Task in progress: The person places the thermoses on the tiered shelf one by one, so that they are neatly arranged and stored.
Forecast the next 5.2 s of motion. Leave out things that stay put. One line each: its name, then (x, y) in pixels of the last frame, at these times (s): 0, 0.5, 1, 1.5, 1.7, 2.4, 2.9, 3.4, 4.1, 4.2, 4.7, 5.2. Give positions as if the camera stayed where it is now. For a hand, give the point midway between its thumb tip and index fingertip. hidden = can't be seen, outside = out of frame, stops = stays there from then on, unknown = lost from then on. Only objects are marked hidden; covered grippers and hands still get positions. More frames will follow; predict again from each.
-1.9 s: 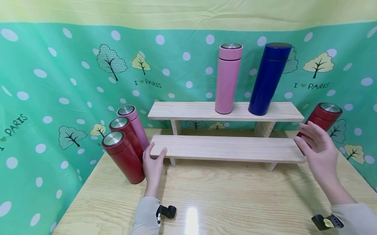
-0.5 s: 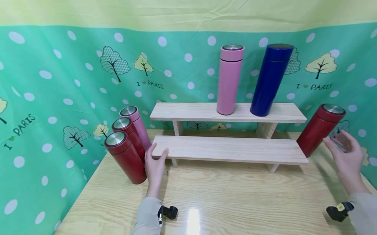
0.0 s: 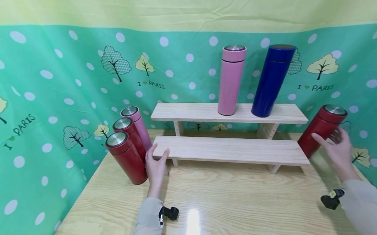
red thermos with steel top: (322, 130) (322, 130) (324, 132) (332, 134) (336, 134) (353, 127) (345, 120) (321, 117) (293, 118) (288, 118) (266, 120) (247, 119)
right hand: (326, 130) (323, 130) (326, 132) (333, 135) (337, 135) (356, 127) (345, 120) (321, 117) (292, 117) (288, 116) (266, 117) (247, 116)

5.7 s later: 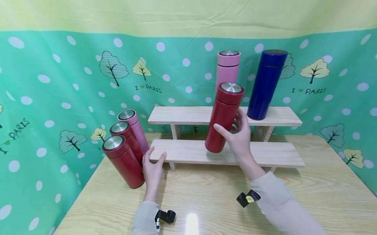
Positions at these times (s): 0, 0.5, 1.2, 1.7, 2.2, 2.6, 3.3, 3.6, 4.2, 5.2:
red thermos with steel top: (224, 117) (210, 111) (197, 99) (194, 90) (191, 84) stops
right hand: (224, 115) (209, 109) (197, 95) (193, 86) (190, 79) (188, 78) (189, 78) (188, 79) (188, 80) (197, 90)

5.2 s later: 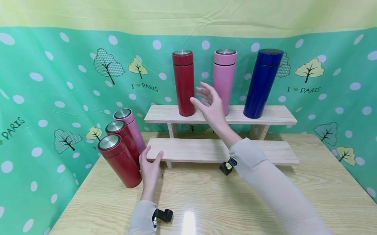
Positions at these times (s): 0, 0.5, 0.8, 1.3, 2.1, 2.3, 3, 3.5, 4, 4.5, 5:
right hand: (194, 89) (206, 103) (211, 114) (223, 131) (253, 143) (260, 144) (280, 142) (291, 144) (296, 147) (295, 150) (293, 152)

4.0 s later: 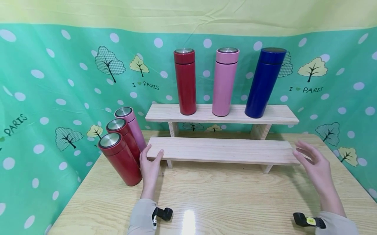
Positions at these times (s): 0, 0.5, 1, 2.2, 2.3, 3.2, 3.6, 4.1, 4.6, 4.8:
right hand: (297, 147) (296, 150) (294, 152) (291, 153) stops

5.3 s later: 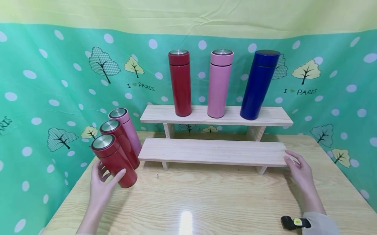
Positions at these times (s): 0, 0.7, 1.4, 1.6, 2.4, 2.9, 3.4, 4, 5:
red thermos with steel top: (115, 161) (115, 162) (117, 163) (118, 162) (142, 156) (157, 148) (181, 139) (203, 129) (238, 123)
left hand: (109, 163) (109, 161) (110, 164) (113, 163) (137, 157) (153, 151) (177, 141) (201, 129) (234, 123)

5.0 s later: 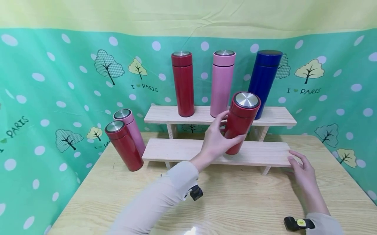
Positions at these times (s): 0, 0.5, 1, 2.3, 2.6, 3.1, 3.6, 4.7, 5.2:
red thermos with steel top: (240, 123) (254, 123) (268, 127) stops
left hand: (236, 123) (251, 123) (266, 126) (266, 125) (261, 126) (255, 128) (236, 130) (183, 138) (158, 143)

